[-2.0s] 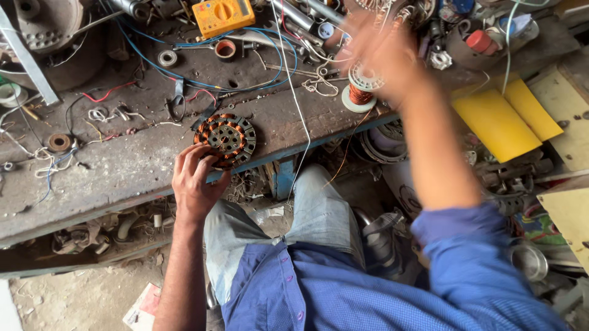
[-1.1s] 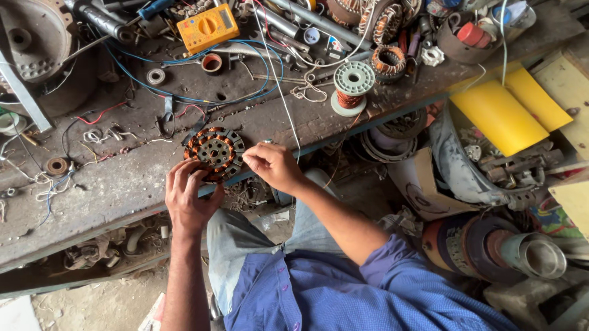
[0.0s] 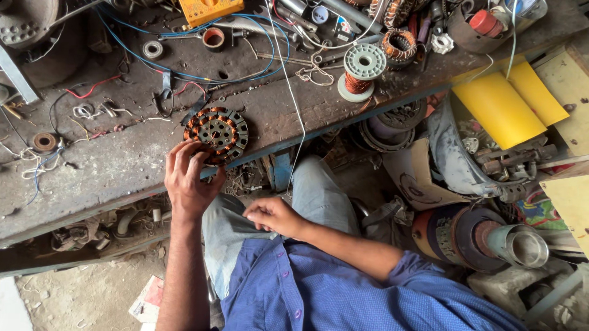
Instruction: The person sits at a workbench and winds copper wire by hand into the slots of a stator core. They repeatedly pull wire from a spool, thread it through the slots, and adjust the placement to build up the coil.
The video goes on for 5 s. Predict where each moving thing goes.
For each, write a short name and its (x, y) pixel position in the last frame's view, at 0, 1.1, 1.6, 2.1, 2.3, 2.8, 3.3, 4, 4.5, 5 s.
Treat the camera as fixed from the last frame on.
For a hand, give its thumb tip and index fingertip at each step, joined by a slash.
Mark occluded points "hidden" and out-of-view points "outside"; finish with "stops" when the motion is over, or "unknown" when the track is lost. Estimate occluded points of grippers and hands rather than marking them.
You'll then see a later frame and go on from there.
round stator core with copper coils: (216, 135) (209, 137) (210, 140) (211, 138) (210, 137) (208, 142) stops
thin copper wire strand: (243, 211) (258, 185) (227, 171) (220, 172) (228, 172) (250, 176) (229, 197) (243, 186) (227, 167) (229, 167)
left hand: (217, 165)/(208, 150) (214, 168)/(203, 154) (215, 171)/(202, 156) (213, 171)/(201, 154) (211, 169)/(201, 154) (210, 171)/(198, 162) (214, 188)/(194, 180) (234, 183)/(239, 192) (223, 186)/(212, 187) (207, 171)/(190, 155)
right hand: (251, 217)/(246, 218) (268, 189)/(262, 181) (234, 178)/(229, 175) (226, 180)/(223, 173) (236, 177)/(230, 171) (262, 177)/(255, 179) (238, 201)/(230, 199) (254, 196)/(248, 184) (238, 168)/(232, 167) (239, 172)/(233, 170)

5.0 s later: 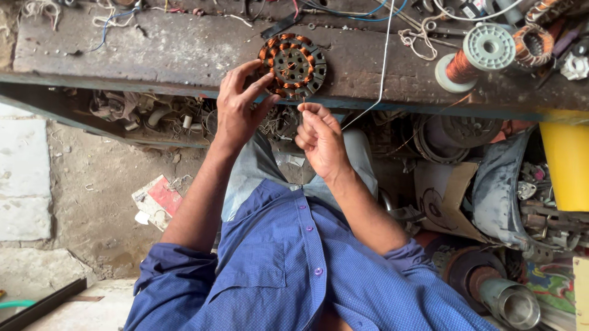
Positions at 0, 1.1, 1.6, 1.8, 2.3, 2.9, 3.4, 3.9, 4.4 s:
thin copper wire strand: (301, 105) (325, 117) (292, 133) (291, 118) (268, 145) (319, 106) (309, 105) (304, 104) (299, 125)
right hand: (308, 114)/(303, 109) (333, 125)/(327, 121) (305, 144)/(296, 138) (302, 129)/(293, 123) (278, 152)/(270, 146) (314, 124)/(321, 106) (316, 110)/(313, 108) (316, 113)/(307, 109) (304, 132)/(298, 130)

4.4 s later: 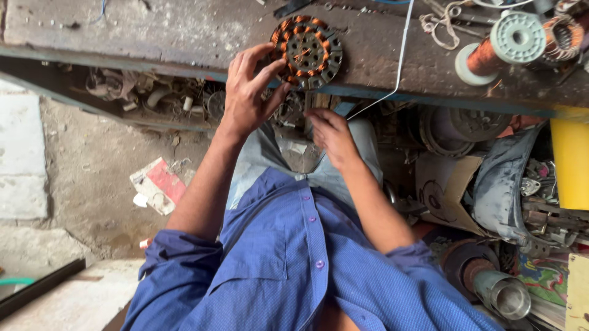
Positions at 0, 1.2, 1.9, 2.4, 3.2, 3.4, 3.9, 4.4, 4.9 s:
thin copper wire strand: (306, 110) (293, 143) (287, 146) (305, 126) (320, 98) (323, 90) (310, 124) (364, 114) (296, 129)
left hand: (288, 85)/(282, 60) (287, 103)/(285, 87) (267, 110)/(259, 126) (301, 128)/(294, 141) (291, 86)/(290, 51) (295, 86)/(293, 59) stops
right hand: (312, 118)/(306, 116) (301, 153)/(293, 143) (303, 173)/(300, 161) (319, 127)/(315, 110) (330, 102)/(323, 104) (335, 103)/(326, 106) (317, 129)/(311, 131) (377, 116)/(369, 116) (294, 158)/(288, 152)

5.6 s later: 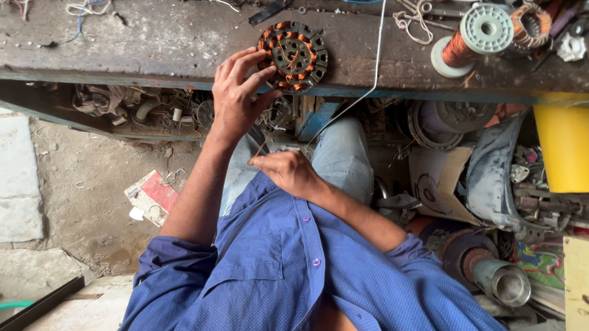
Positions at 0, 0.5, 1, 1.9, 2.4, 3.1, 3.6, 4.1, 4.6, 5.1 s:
thin copper wire strand: (259, 150) (338, 137) (326, 176) (311, 135) (303, 96) (273, 120) (317, 115) (311, 105) (291, 141) (352, 126)
right hand: (260, 167)/(254, 163) (346, 147)/(341, 139) (350, 176)/(339, 176) (311, 151)/(315, 131) (314, 102)/(306, 98) (275, 125)/(267, 123) (326, 122)/(319, 120) (327, 129)/(316, 128) (299, 146)/(291, 143) (362, 131)/(355, 128)

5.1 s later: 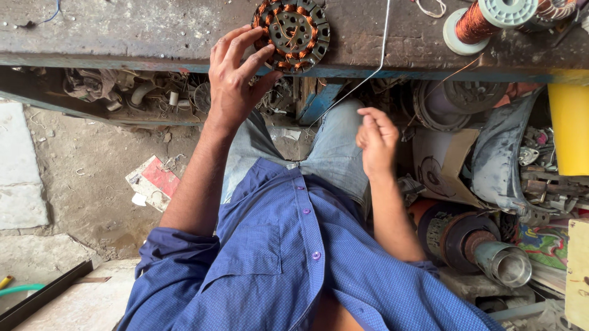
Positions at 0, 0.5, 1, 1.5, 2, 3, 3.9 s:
thin copper wire strand: (356, 110) (270, 142) (345, 128) (390, 116) (382, 94) (308, 75) (311, 118)
right hand: (367, 117)/(360, 113) (286, 169)/(275, 162) (353, 133)/(347, 128) (428, 144)/(418, 141) (421, 117)/(408, 107) (313, 88)/(309, 80) (326, 125)/(316, 119)

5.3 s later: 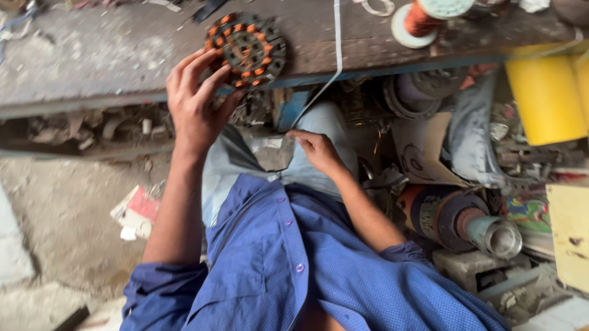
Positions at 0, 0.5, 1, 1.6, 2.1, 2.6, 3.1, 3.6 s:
round stator core with copper coils: (246, 51) (250, 53) (227, 82) (228, 94) (239, 89) (243, 86) (248, 72) (253, 70)
thin copper wire strand: (287, 132) (270, 93) (265, 111) (267, 122) (274, 125) (269, 121) (257, 124) (261, 123)
left hand: (239, 96)/(227, 68) (243, 96)/(231, 72) (231, 116)/(213, 100) (238, 129)/(212, 113) (231, 106)/(205, 90) (237, 109)/(210, 66) (240, 91)/(215, 48) (240, 87)/(217, 46)
right hand: (296, 140)/(288, 134) (271, 109)/(272, 93) (278, 116)/(269, 110) (281, 128)/(273, 123) (289, 129)/(280, 126) (288, 132)/(274, 126) (279, 127)/(264, 125) (268, 137)/(261, 125)

